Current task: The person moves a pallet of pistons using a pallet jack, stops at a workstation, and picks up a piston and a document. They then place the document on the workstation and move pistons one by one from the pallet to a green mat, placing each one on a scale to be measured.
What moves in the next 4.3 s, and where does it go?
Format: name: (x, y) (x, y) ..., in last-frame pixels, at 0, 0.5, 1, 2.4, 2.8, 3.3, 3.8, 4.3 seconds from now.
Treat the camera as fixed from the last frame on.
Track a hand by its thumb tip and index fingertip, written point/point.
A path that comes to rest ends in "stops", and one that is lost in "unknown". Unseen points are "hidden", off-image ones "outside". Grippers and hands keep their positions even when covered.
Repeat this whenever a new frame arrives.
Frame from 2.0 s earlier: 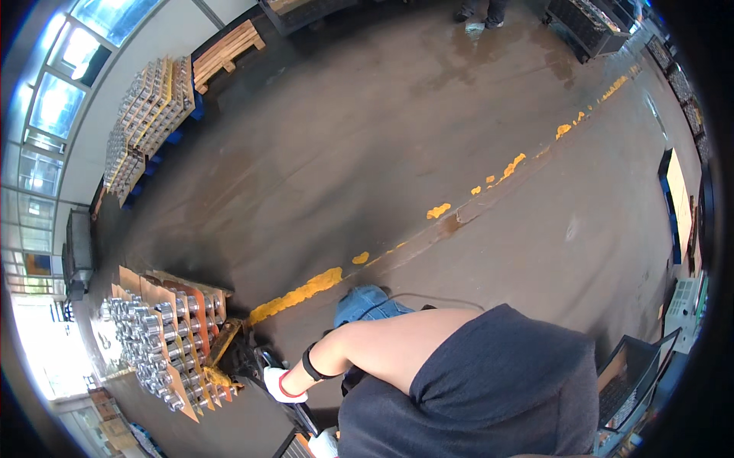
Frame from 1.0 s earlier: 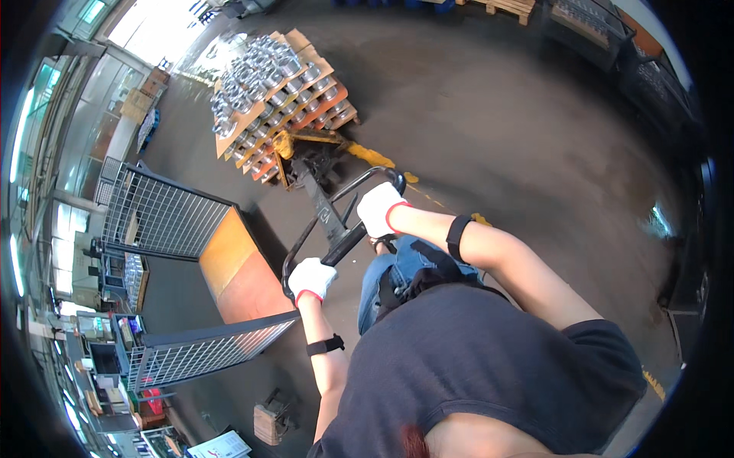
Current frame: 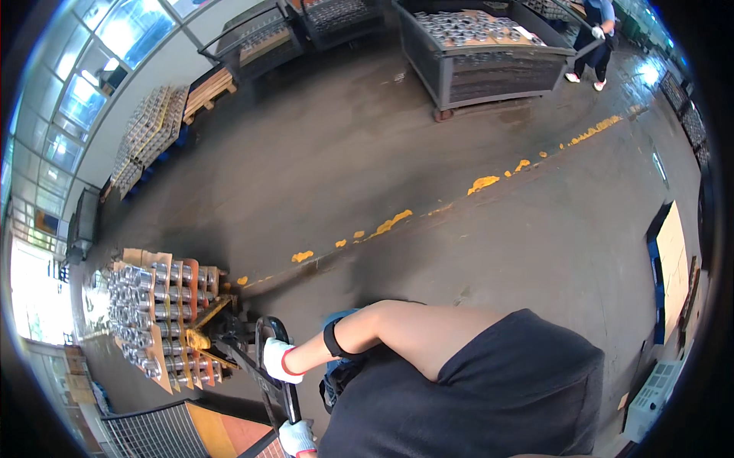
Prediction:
yellow pallet jack with black handle: (227, 338) (228, 330) (392, 392) (617, 376) (634, 292) (626, 204) (620, 326) (601, 435)
pallet of stacked pistons: (164, 321) (147, 300) (292, 400) (603, 434) (649, 293) (633, 162) (619, 336) outside
left hand: (308, 423)/(306, 425) (303, 419)/(308, 426) (462, 414)/(460, 418) (654, 367)/(644, 374) (654, 346)/(647, 359) (666, 296)/(664, 301) (645, 344)/(636, 351) (636, 381)/(632, 383)
right hand: (296, 373)/(291, 366) (288, 386)/(278, 373) (460, 418)/(434, 410) (667, 298)/(662, 287) (664, 280)/(659, 280) (656, 247)/(650, 245) (657, 285)/(652, 282) (652, 333)/(650, 327)

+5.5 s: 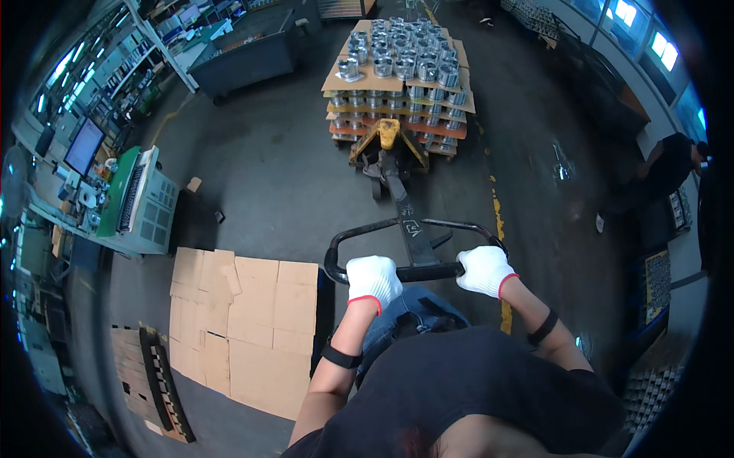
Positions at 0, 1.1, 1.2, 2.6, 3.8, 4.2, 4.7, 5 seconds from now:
yellow pallet jack with black handle: (389, 160) (403, 212) (416, 222) (432, 248) (371, 200) (366, 177) (395, 197) (386, 211)
pallet of stacked pistons: (399, 82) (408, 131) (429, 138) (401, 122) (407, 127) (366, 117) (406, 122) (423, 110)
left hand: (390, 278)/(385, 279) (370, 67)/(354, 56) (381, 79)/(365, 68) (488, 78)/(480, 66) unknown
right hand: (464, 275)/(469, 271) (504, 58)/(515, 55) (515, 73)/(525, 68) (644, 233)/(640, 226) (612, 228)/(610, 215) (544, 177)/(543, 160) (485, 87)/(481, 85) (381, 77)/(378, 63)

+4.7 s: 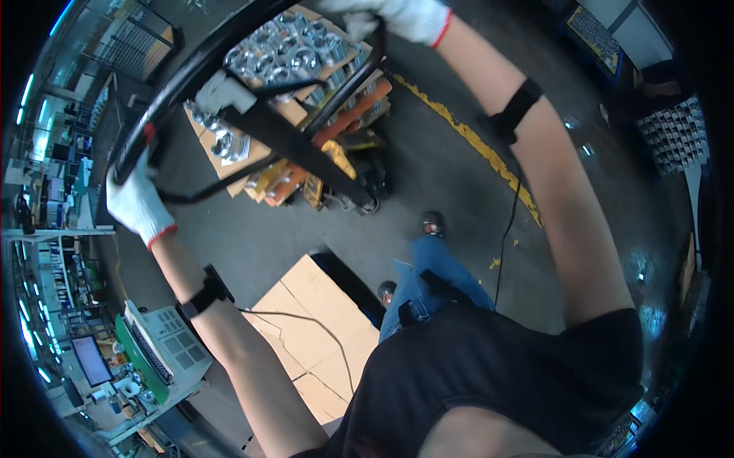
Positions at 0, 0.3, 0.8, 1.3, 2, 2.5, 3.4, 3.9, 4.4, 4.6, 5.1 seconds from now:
yellow pallet jack with black handle: (342, 177) (344, 180) (342, 178) (350, 179) (408, 134) (489, 160) (536, 331) (545, 331) (586, 305) (607, 287) (581, 257)
pallet of stacked pistons: (287, 103) (293, 65) (279, 88) (276, 82) (327, 48) (393, 59) (505, 273) (521, 284) (579, 282) (605, 272) (567, 241)
left hand: (143, 148)/(135, 149) (112, 266)/(106, 263) (173, 419)/(177, 422) (445, 440)/(449, 445) (525, 215)/(522, 235) (572, 219)/(569, 233) (573, 332)/(568, 340) (580, 313)/(578, 322) (624, 277)/(619, 288) (629, 281)/(625, 290) (570, 326)/(560, 344)
right hand: (333, 2)/(327, 2) (222, 97)/(209, 82) (176, 232)/(169, 231) (382, 228)/(344, 232) (453, 111)/(443, 116) (514, 133)/(506, 134) (543, 269)/(535, 269) (556, 259)/(550, 260) (603, 211)/(602, 209) (605, 194)/(608, 192) (546, 170)/(541, 160)

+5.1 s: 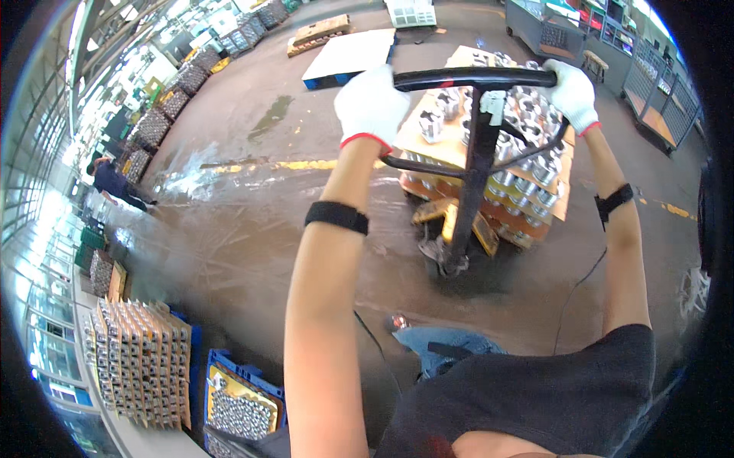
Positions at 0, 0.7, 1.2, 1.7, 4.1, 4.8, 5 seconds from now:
yellow pallet jack with black handle: (453, 235) (485, 261) (498, 292) (507, 326) (496, 275) (493, 275) (487, 264)
pallet of stacked pistons: (493, 149) (507, 154) (525, 166) (528, 169) (499, 155) (499, 160) (497, 160)
left hand: (414, 94)/(397, 84) (558, 141)/(553, 132) (606, 172)/(603, 160) (648, 212)/(649, 208) (576, 48)/(578, 22) (475, 66)/(464, 40) (408, 51)/(398, 34)
right hand: (548, 84)/(552, 71) (661, 199)/(670, 181) unknown

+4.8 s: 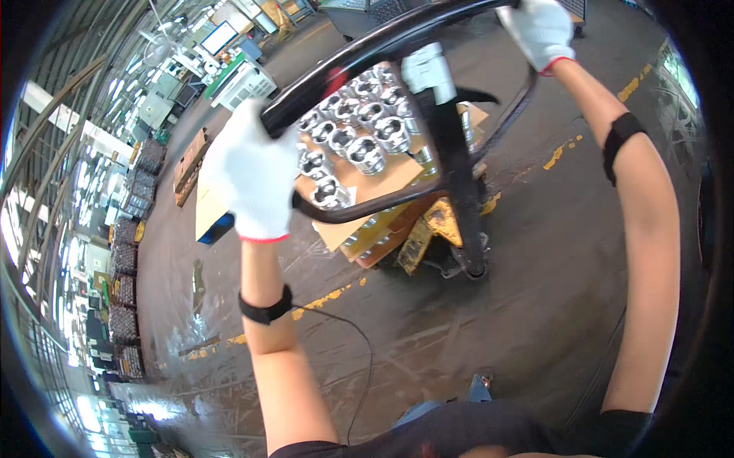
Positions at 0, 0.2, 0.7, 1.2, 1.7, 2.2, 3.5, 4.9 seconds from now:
yellow pallet jack with black handle: (456, 232) (445, 230) (445, 247) (428, 250) (412, 248) (379, 261) (372, 262) (448, 186)
pallet of stacked pistons: (373, 155) (370, 158) (375, 167) (373, 163) (357, 149) (347, 156) (335, 173) (323, 141)
left hand: (290, 113)/(267, 104) (245, 148)/(229, 144) (239, 214)/(215, 210) (239, 275)/(216, 279) (247, 353)/(225, 352) (180, 319)/(167, 309) (245, 142)/(233, 134) (340, 20)/(339, 19)
right hand: outside (454, 4)/outside (419, 17)/(423, 10) (336, 58)/(337, 46) (249, 147)/(251, 134) (255, 155)/(252, 142) (429, 44)/(432, 29) (563, 9)/(584, 4)

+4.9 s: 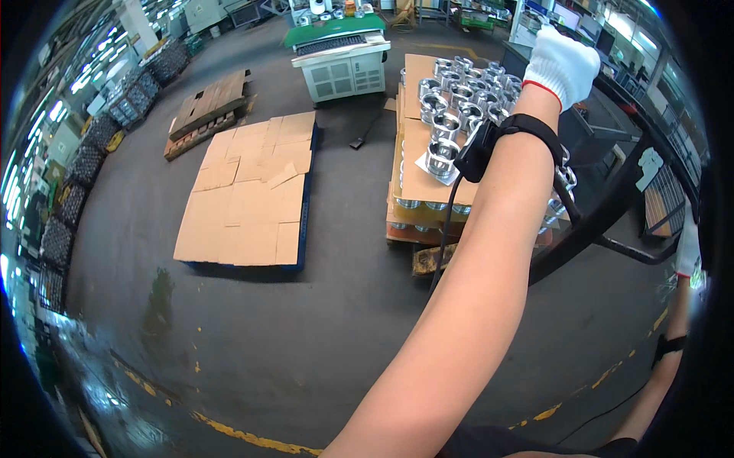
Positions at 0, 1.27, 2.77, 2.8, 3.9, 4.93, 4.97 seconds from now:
yellow pallet jack with black handle: (539, 269) (481, 248) (485, 194) (490, 192) (489, 219) (487, 235) (478, 241)
pallet of stacked pistons: (464, 149) (445, 127) (439, 129) stops
left hand: (574, 60)/(572, 58) (519, 69)/(516, 62) (456, 34)/(458, 19) (453, 36)/(456, 20) (495, 69)/(497, 58) (513, 94)/(510, 81) (509, 102)/(506, 89)
right hand: (687, 188)/(695, 192) (649, 169)/(657, 168) (641, 162)/(652, 162) (644, 172)/(654, 170) (633, 175)/(637, 174) (645, 195)/(650, 191) (643, 201)/(649, 197)

